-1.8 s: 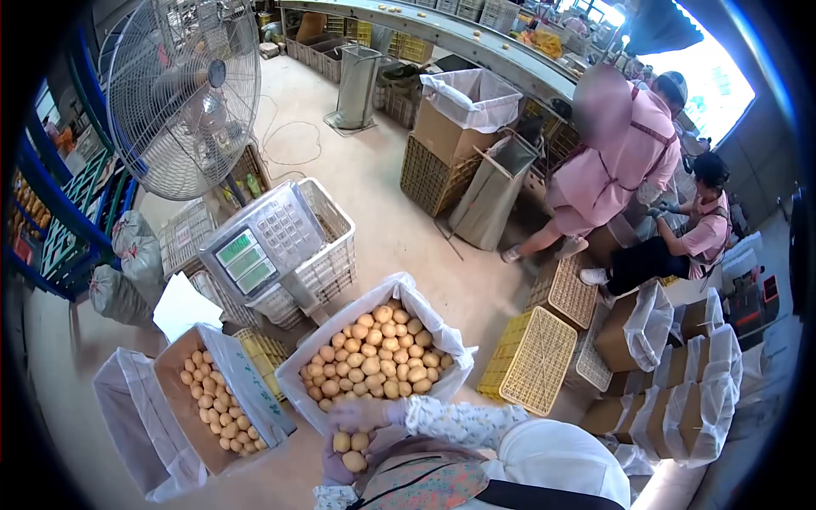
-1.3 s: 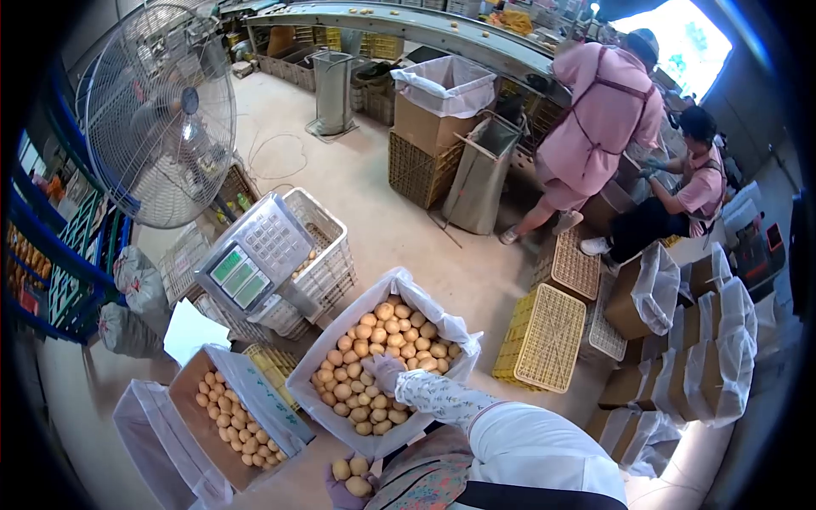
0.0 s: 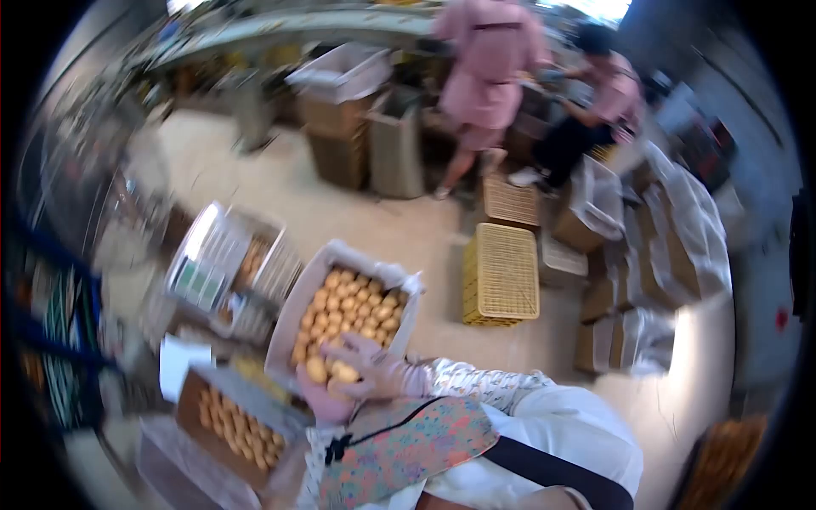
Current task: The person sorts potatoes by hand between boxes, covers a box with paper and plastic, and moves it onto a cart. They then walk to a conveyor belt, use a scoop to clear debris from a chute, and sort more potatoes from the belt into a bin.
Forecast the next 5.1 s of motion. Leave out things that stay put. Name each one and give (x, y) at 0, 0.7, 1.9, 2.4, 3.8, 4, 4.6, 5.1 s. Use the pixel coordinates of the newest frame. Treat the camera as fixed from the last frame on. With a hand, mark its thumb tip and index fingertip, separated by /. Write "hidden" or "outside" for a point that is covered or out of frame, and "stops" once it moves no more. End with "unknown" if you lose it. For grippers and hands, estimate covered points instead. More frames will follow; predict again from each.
handful of potatoes: (329, 370) (294, 425) hidden hidden hidden hidden hidden hidden
yellow potato: hidden hidden hidden hidden (214, 440) (172, 470) (211, 461) hidden
left hand: (307, 366)/(332, 346) (272, 422)/(284, 394) (280, 477)/(284, 467) (241, 453)/(231, 451) (230, 491)/(235, 500) (228, 490)/(233, 498) stops
right hand: (344, 388)/(330, 349) (308, 438)/(274, 409) (368, 388)/(365, 374) (297, 397)/(291, 382) (214, 444)/(212, 432) (173, 471)/(167, 461) (218, 468)/(205, 455) (242, 449)/(232, 439)

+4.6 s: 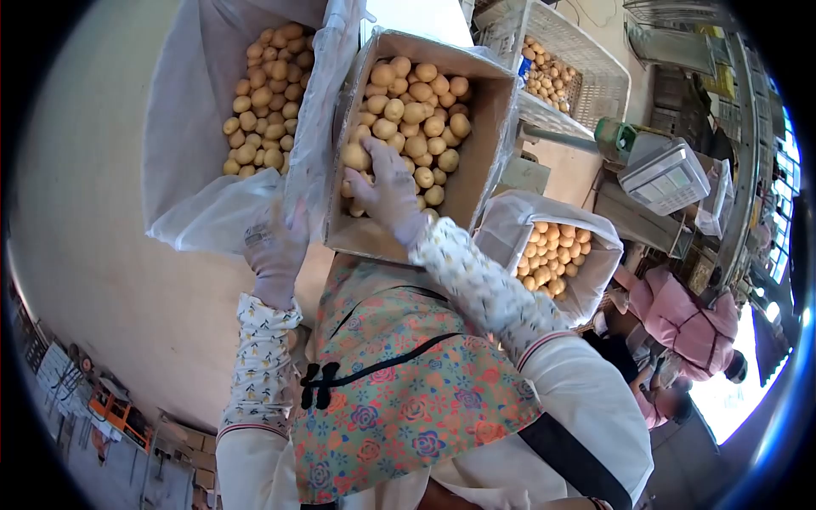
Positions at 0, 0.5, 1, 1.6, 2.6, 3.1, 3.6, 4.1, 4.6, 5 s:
yellow potato: hidden (376, 150) (408, 174) (380, 132) hidden hidden hidden hidden hidden hidden
right hand: (348, 176)/(362, 139) (375, 169)/(380, 142) (428, 156)/(386, 181) (380, 146)/(390, 116) (393, 247)/(388, 228) (397, 222)/(404, 189) (479, 321)/(492, 310) (534, 268)/(551, 256) (523, 260)/(537, 242) (524, 254)/(537, 232)

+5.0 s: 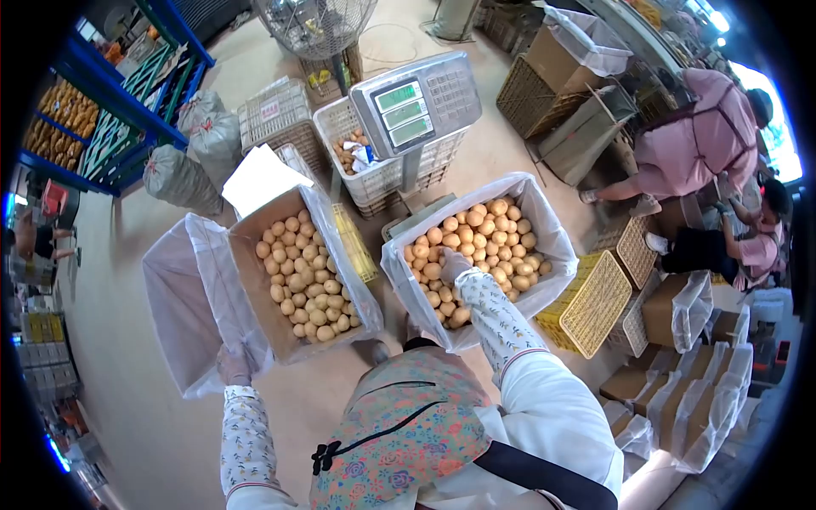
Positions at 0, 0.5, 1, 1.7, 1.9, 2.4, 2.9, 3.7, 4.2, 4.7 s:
white paper sheet: (264, 180) (264, 180) (264, 180) (264, 180) (264, 180) (264, 180) (264, 180) (251, 190) (236, 161) (408, 262)
pair of potatoes: (441, 258) (436, 347) (416, 371) (309, 393) (250, 407) hidden hidden hidden hidden hidden
left hand: (239, 341)/(231, 343) (240, 342)/(231, 341) (239, 344)/(230, 341) (240, 345)/(235, 342) (242, 345)/(235, 342) (230, 326)/(226, 325) (231, 316)/(225, 327) (237, 320)/(230, 328) (225, 313)/(218, 320) (228, 312)/(215, 306)
right hand: (446, 272)/(443, 247) (448, 322)/(424, 338) (428, 344)/(403, 359) (301, 375)/(295, 382) (244, 407)/(242, 395) (244, 365)/(235, 347) (288, 175)/(299, 157) (285, 176)/(293, 176) (278, 147)/(277, 149) (488, 322)/(484, 322)

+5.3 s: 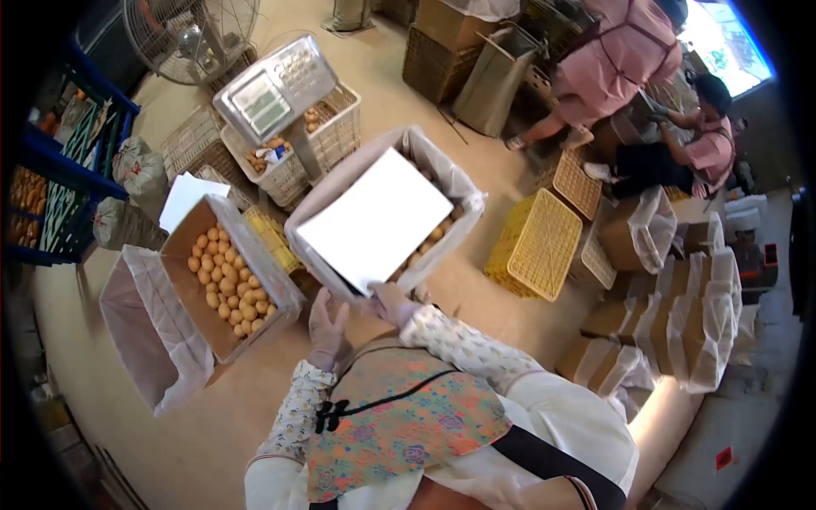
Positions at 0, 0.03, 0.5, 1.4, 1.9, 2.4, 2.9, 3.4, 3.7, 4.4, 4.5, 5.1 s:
white paper sheet: (376, 221) (378, 221) (383, 204) (369, 201) (377, 203) (381, 206) (382, 197) (373, 206) (373, 206) (373, 206) (373, 206) (371, 231)
thin brown string: hidden hidden hidden hidden hidden hidden hidden hidden (428, 201) (412, 181) (415, 190) (420, 198)
left hand: (344, 307)/(325, 291) (344, 301)/(325, 287) (313, 277)/(323, 278) (323, 237)/(298, 219) (380, 232)/(352, 211) (392, 234)/(382, 216) (400, 219)/(384, 199) (356, 296)/(353, 294) (359, 270)/(369, 285) (340, 192)/(332, 191) (313, 187)/(298, 181) (345, 291)/(345, 292)
right hand: (366, 288)/(365, 297) (371, 288)/(369, 298) (395, 247)/(389, 218) (582, 182)/(572, 169) (485, 161)/(480, 153) (503, 224)/(494, 217) (510, 143)/(503, 143) (470, 225)/(468, 223) (390, 180)/(401, 187) (427, 156)/(429, 142) (439, 155)/(449, 137) (447, 185)/(460, 180)

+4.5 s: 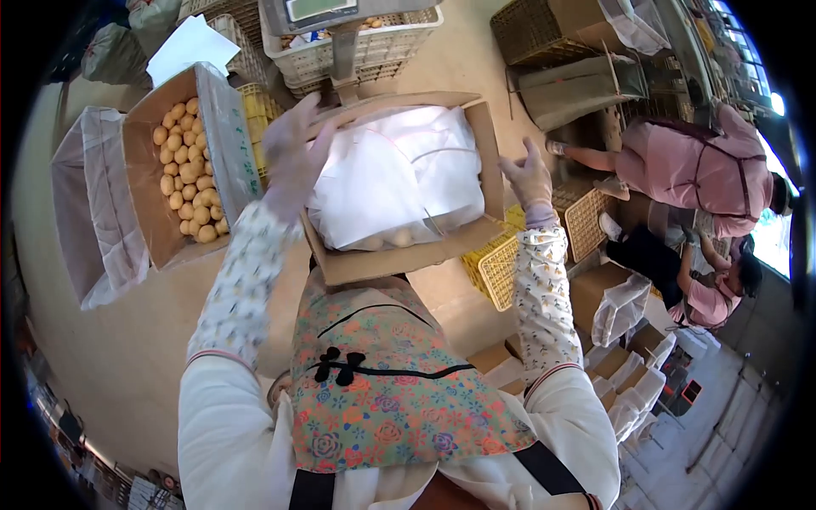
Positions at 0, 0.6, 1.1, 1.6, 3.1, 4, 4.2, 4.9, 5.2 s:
cardboard box of potatoes with white liner: (399, 185) (385, 185) (377, 248) (380, 306) (372, 457) (372, 453) stops
white paper sheet: (395, 181) (374, 192) (368, 266) (371, 322) (374, 463) (374, 459) (374, 459) (381, 457) (381, 457)
thin brown string: (449, 178) (444, 172) (416, 204) (417, 248) (344, 416) (351, 424) (350, 422) (415, 487) outside
left hand: (331, 130)/(314, 112) (314, 244)/(313, 242) (364, 327)/(364, 326) (377, 368)/(375, 365) (412, 476)/(412, 472) (403, 459)/(405, 455) (406, 461)/(407, 457) (448, 445)/(449, 437) (452, 501)/(455, 501)
right hand: (500, 162)/(521, 145) (481, 181)/(495, 181) (442, 188)/(461, 173) (450, 240)/(463, 222) (343, 413)/(338, 409) (353, 429)/(347, 419) (350, 424)/(346, 416) outside/(388, 508) outside

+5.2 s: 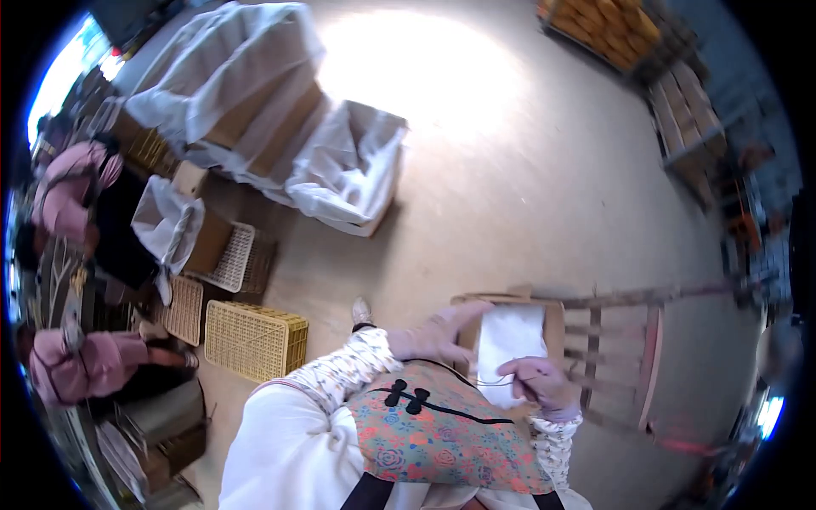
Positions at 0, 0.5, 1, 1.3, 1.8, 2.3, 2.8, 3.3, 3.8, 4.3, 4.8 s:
empty cardboard box with white liner: (349, 167) (349, 167) (349, 167) (349, 167) (349, 167) (359, 155) (357, 167) (387, 123) (361, 149) (301, 269) (236, 306)
thin brown string: (491, 381) (228, 143) (193, 88) (341, 70) hidden hidden hidden hidden hidden hidden hidden
left hand: (472, 352)/(483, 310) (230, 251)/(227, 245) (215, 169)/(218, 169) (250, 216)/(253, 218) (259, 273)/(261, 275) (327, 264)/(329, 268) (338, 218)/(338, 229) (348, 231)/(355, 237) (288, 247)/(286, 252) (232, 322)/(208, 330) (240, 396)/(217, 411)
right hand: (520, 368)/(504, 375) (294, 81)/(291, 77) (184, 59)/(185, 61) (362, 28)/(370, 28) (329, 153)/(336, 147) (322, 205)/(335, 196) (330, 178)/(333, 176) (352, 82)/(353, 83) (329, 129)/(327, 125) (265, 238)/(264, 237) (224, 327)/(219, 322)

